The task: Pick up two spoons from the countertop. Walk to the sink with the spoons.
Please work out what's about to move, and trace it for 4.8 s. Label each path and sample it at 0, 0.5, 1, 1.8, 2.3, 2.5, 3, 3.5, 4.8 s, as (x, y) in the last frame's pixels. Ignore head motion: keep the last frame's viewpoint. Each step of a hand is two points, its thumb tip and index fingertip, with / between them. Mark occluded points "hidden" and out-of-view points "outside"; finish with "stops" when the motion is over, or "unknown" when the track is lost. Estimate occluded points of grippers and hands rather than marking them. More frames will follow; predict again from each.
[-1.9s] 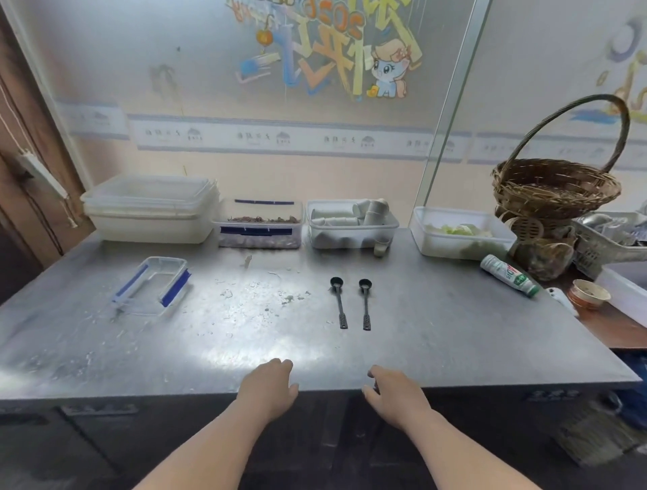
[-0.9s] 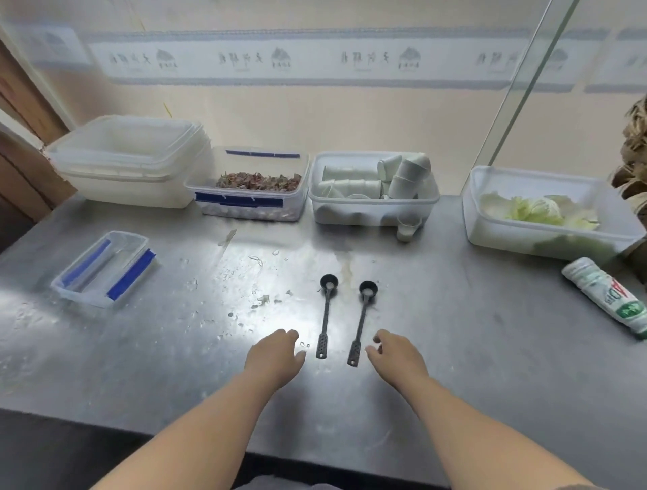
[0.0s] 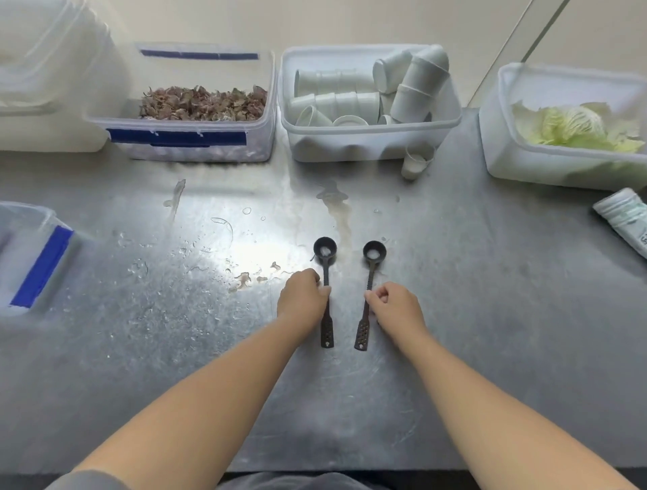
dark brown long-handled spoon: (327, 291) (325, 290) (331, 291) (265, 328) outside outside hidden hidden hidden
dark brown long-handled spoon: (368, 295) (369, 295) (378, 299) (340, 299) outside outside hidden hidden hidden
left hand: (323, 286)/(318, 288) (324, 282)/(320, 297) (328, 282)/(327, 294) (258, 317)/(264, 332) outside outside unknown
right hand: (367, 291)/(371, 303) (370, 291)/(375, 305) (379, 296)/(382, 309) (339, 290)/(344, 309) outside outside unknown

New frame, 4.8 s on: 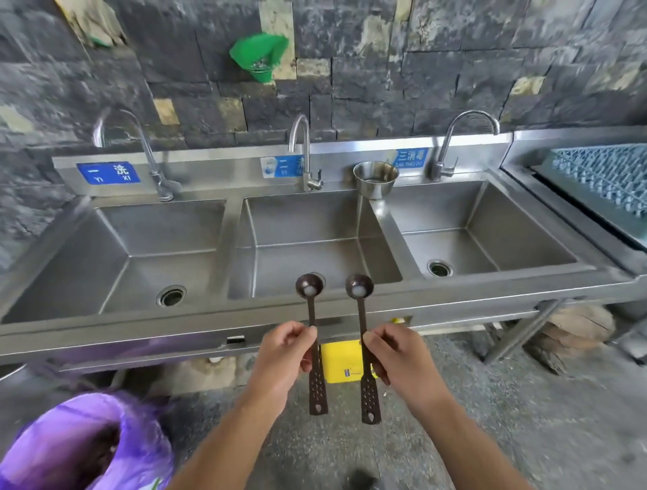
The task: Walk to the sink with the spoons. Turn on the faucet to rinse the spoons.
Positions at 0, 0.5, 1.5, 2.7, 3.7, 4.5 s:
dark brown long-handled spoon: (313, 341) (308, 263) (268, 226) (270, 250) stops
dark brown long-handled spoon: (365, 346) (347, 265) (288, 241) (284, 259) stops
left hand: (315, 330)/(315, 343) (304, 266)/(306, 275) (270, 239)/(273, 238) (271, 260)/(272, 259) (273, 259)/(267, 261) (287, 189)/(281, 180)
right hand: (366, 335)/(370, 356) (347, 261)/(355, 271) (291, 242)/(290, 243) (288, 258)/(287, 261) (290, 255)/(288, 258) (314, 182)/(321, 175)

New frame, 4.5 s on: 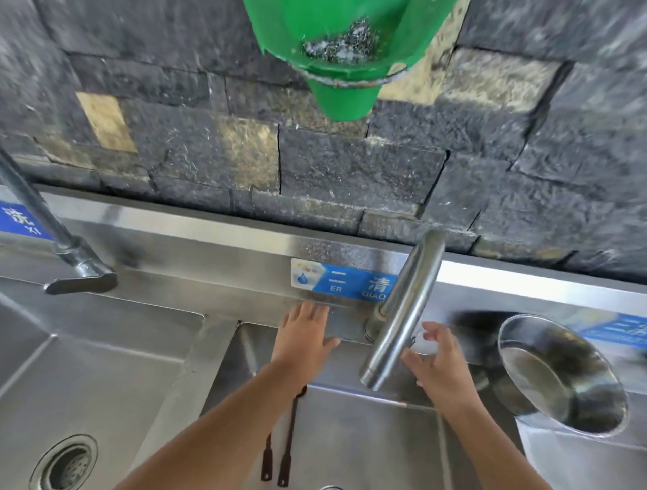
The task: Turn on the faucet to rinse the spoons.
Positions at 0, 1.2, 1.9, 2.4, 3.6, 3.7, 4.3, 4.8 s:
dark brown long-handled spoon: (290, 432) (290, 432) (290, 432) (290, 432) (290, 432) (290, 432) (297, 437) outside
steel faucet lever handle: (425, 339) (420, 344) (420, 340) (420, 341) (410, 344) stops
left hand: (332, 334)/(326, 303) (323, 338)/(322, 303) (326, 339)/(322, 299) (324, 345)/(324, 301) (275, 433)/(281, 438) (279, 432)/(284, 438) (292, 444)/(288, 454) outside
right hand: (398, 352)/(416, 329) (409, 343)/(390, 337) (404, 342)/(390, 338) (403, 341)/(389, 336) (304, 419)/(303, 422) (301, 421)/(299, 426) (304, 431)/(300, 441) (296, 478)/(294, 489)

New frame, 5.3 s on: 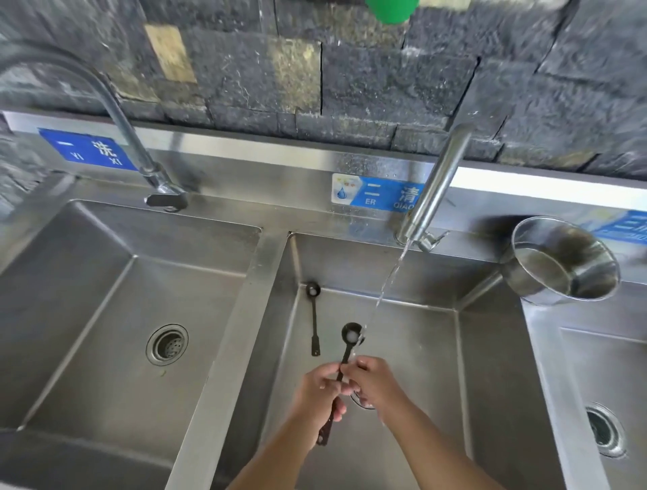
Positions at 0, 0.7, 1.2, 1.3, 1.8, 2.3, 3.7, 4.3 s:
dark brown long-handled spoon: (339, 382) (338, 394) (337, 372) (336, 372) (341, 376) (342, 360) (355, 373) (360, 361)
left hand: (334, 390)/(351, 370) (333, 406)/(346, 377) (329, 377)/(357, 361) (329, 378)/(351, 353) (334, 380)/(359, 359) (334, 365)/(356, 345) (362, 351)/(361, 376) (370, 342)/(365, 359)
right hand: (344, 371)/(347, 381) (354, 351)/(349, 335) (366, 327)/(353, 322) (354, 326)/(348, 316) (369, 327)/(360, 322) (373, 305)/(361, 297) (346, 311)/(354, 301) (387, 271)/(368, 288)

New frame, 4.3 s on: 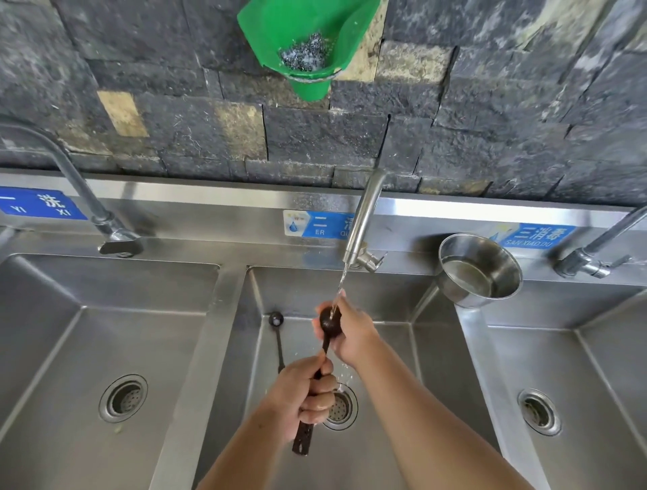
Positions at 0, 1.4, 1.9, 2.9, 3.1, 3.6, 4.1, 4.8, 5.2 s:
dark brown long-handled spoon: (318, 377) (318, 385) (333, 351) (333, 330) (335, 329) (332, 327) (336, 324) (326, 346) (326, 354)
left hand: (326, 357)/(322, 373) (322, 361)/(331, 366) (334, 306)/(349, 316) (338, 287)/(350, 299) (339, 301)/(349, 314) (327, 351)/(339, 365) (340, 333)/(349, 341) (330, 320)/(344, 325) (329, 326)/(343, 334)
right hand: (337, 292)/(321, 310) (327, 315)/(302, 310) (340, 282)/(317, 282) (343, 268)/(325, 264) (348, 268)/(330, 266) (345, 256)/(335, 252) (341, 264)/(329, 262) (333, 282)/(321, 284) (337, 290)/(320, 290)

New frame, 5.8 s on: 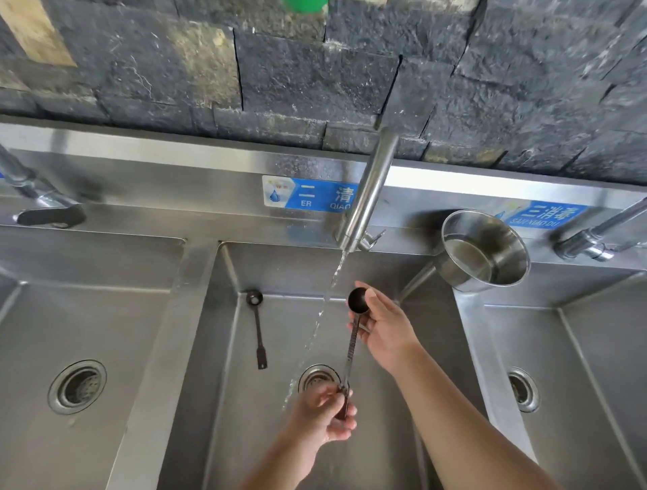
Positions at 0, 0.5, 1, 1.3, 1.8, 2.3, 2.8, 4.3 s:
dark brown long-handled spoon: (351, 352) (363, 357) (386, 346) (384, 335) (384, 333) (387, 333) (388, 333) (365, 330)
left hand: (344, 398)/(351, 399) (354, 396)/(358, 394) (376, 383)/(382, 386) (371, 370)/(378, 370) (373, 366)/(371, 364) (377, 365)/(370, 366) (378, 366)/(371, 367) (254, 350)/(258, 350)
right hand: (364, 294)/(353, 287) (364, 355)/(360, 358) (379, 344)/(377, 348) (381, 333)/(378, 337) (384, 330)/(381, 333) (386, 330)/(385, 333) (388, 330)/(389, 330) (258, 328)/(261, 325)

